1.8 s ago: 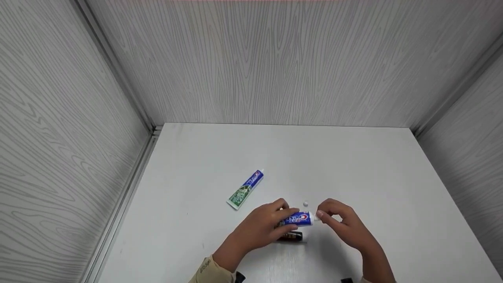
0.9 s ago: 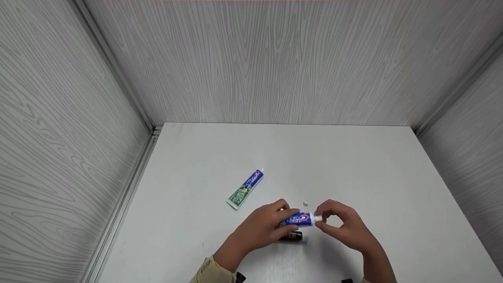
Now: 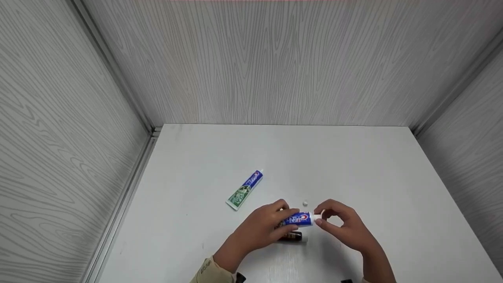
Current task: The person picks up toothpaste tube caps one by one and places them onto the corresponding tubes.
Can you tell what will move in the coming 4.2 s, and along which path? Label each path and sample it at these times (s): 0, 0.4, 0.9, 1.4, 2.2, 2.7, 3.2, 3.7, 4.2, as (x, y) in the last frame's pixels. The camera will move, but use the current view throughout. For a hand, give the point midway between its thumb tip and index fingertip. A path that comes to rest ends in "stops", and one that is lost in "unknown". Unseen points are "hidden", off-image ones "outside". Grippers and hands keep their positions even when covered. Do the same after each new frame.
blue and green toothpaste tube: (285, 220) (284, 221) (282, 220) (279, 219) (270, 217) stops
small white cap: (317, 218) (317, 220) (315, 219) (311, 217) (298, 217) stops
left hand: (295, 216) (295, 217) (293, 216) (291, 215) (279, 213) (276, 213) (276, 212) (274, 211) (268, 200)
right hand: (311, 213) (312, 215) (309, 214) (311, 207) (312, 205) (311, 205) (309, 205) (307, 203) (309, 198)

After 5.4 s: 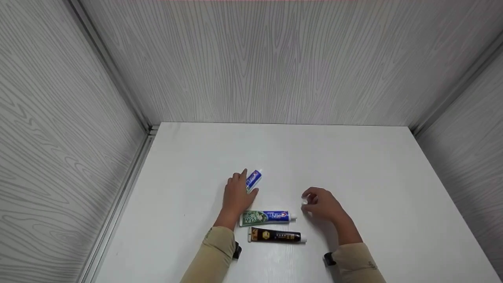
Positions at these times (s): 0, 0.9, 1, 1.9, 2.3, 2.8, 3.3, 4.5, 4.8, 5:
blue and green toothpaste tube: (244, 189) (245, 189) (245, 189) (249, 195) (253, 201) (259, 210) (265, 215) (272, 222) stops
small white cap: (304, 202) (306, 203) (308, 203) (313, 206) (315, 206) (310, 208) (306, 207) (303, 212) stops
left hand: (249, 175) (251, 178) (251, 178) (257, 184) (262, 191) (270, 201) (276, 206) (282, 213) stops
right hand: (299, 199) (302, 201) (303, 202) (308, 204) (310, 203) (305, 205) (299, 204) (297, 210) stops

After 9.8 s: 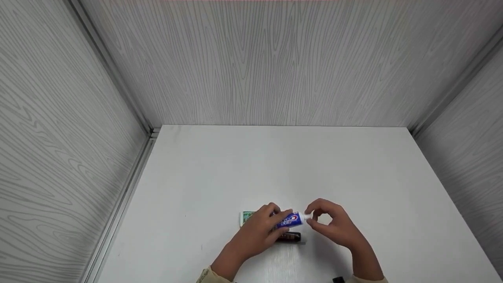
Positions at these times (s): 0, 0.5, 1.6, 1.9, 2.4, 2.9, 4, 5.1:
blue and green toothpaste tube: (277, 222) (276, 222) (276, 223) (276, 222) (275, 222) (271, 218) (260, 203) (260, 203)
small white cap: (307, 216) (306, 215) (306, 217) (305, 216) (305, 215) (301, 213) (287, 200) (285, 206)
left hand: (288, 216) (287, 216) (287, 216) (286, 216) (287, 215) (283, 212) (270, 197) (267, 198)

